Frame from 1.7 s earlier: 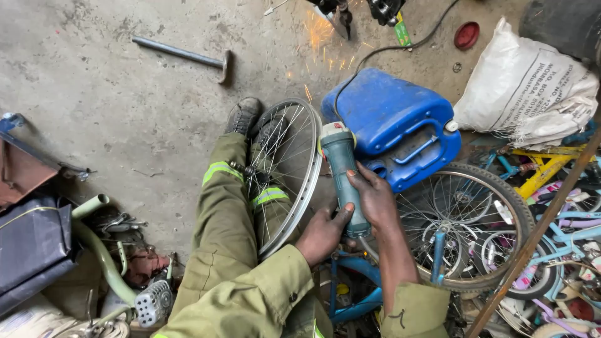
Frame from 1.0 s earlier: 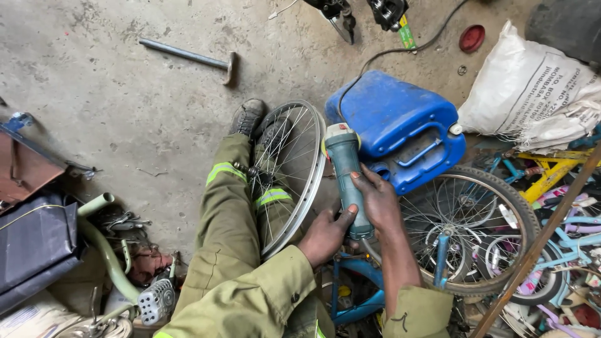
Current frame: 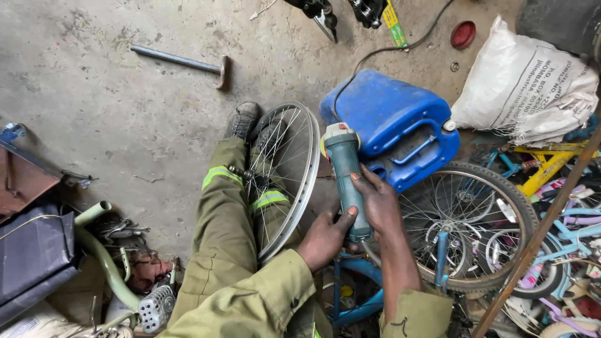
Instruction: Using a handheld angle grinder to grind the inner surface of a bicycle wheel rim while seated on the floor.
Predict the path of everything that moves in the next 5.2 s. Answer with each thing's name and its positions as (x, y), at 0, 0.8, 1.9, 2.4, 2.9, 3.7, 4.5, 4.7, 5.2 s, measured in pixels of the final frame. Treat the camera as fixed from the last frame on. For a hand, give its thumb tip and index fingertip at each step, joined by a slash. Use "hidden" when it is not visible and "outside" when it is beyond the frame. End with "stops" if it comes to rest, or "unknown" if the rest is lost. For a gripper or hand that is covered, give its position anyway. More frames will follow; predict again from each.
teal angle grinder: (347, 178) (345, 179) (343, 180) (342, 181) (382, 190) (364, 209) (364, 224) (367, 229) (372, 225)
silver spoked bicycle wheel rim: (281, 179) (281, 179) (281, 179) (281, 179) (281, 179) (284, 165) (287, 170) stops
left hand: (357, 206)/(350, 212) (356, 204)/(349, 211) (354, 203)/(348, 207) (354, 203)/(347, 209) (376, 242)/(365, 212) (281, 226)/(268, 207) (287, 218)/(283, 215) (289, 199)/(286, 194) (233, 204)/(240, 201)
right hand: (349, 177)/(357, 165) (345, 177)/(353, 167) (344, 179)/(352, 167) (344, 181)/(352, 169) (378, 210)/(396, 185) (360, 239)/(376, 203) (361, 256)/(379, 218) (364, 262)/(382, 221) (367, 255)/(386, 219)

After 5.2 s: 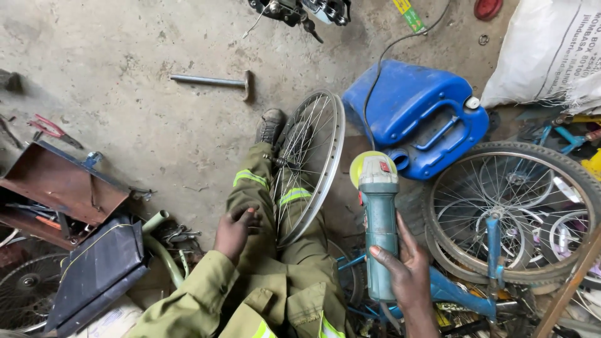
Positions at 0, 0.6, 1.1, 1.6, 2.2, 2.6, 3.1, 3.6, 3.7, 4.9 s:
teal angle grinder: (379, 222) (367, 205) (363, 192) (368, 172) (363, 165) stops
left hand: (250, 210)/(257, 207) (349, 232)/(354, 227) (372, 233)/(359, 206) (382, 200)/(366, 186) (377, 183)/(371, 180) (373, 184)/(369, 180) stops
right hand: (373, 252)/(397, 214) (360, 233)/(385, 200) (373, 204)/(377, 183) (372, 174)/(381, 157) (362, 162)/(373, 147) stops

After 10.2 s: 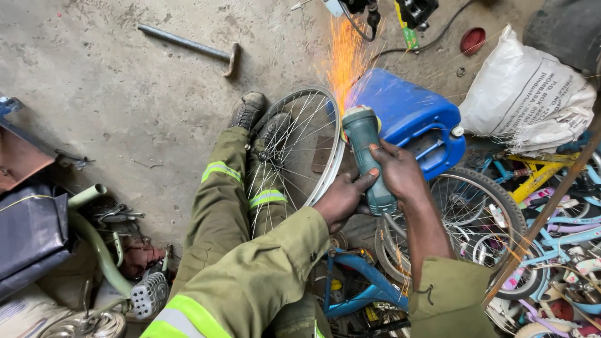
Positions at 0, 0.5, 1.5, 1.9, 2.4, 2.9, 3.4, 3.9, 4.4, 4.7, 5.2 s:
left hand: (377, 171)/(374, 175) (377, 171)/(373, 174) (379, 170)/(373, 174) (376, 172)/(371, 175) (398, 190)/(382, 182) (389, 190)/(372, 191) (386, 187)/(371, 193) (390, 184)/(373, 192) (386, 186)/(372, 188) (383, 183)/(370, 187) (389, 188)/(375, 186)
right hand: (367, 149)/(377, 141) (366, 148)/(376, 141) (372, 150)/(381, 141) (367, 150)/(376, 142) (382, 167)/(389, 155) (378, 170)/(383, 158) (373, 168)/(381, 158) (372, 168)/(380, 158) (374, 168)/(381, 156) stops

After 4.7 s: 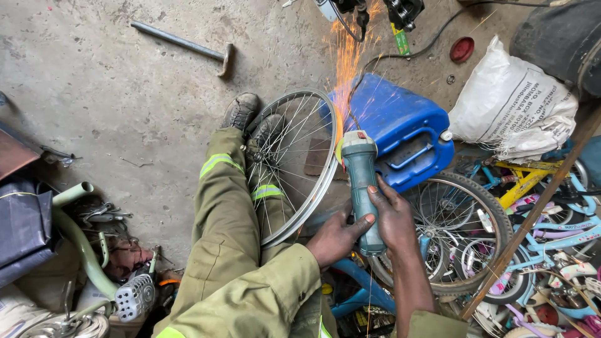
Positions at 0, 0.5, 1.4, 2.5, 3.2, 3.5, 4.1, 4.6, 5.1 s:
left hand: (378, 211)/(365, 210) (384, 218)/(370, 210) (381, 215)/(360, 207) (380, 218)/(363, 213) (380, 221)/(363, 210) (381, 220)/(365, 212) (380, 223)/(365, 213) (379, 223)/(366, 215) (388, 216)/(370, 210)

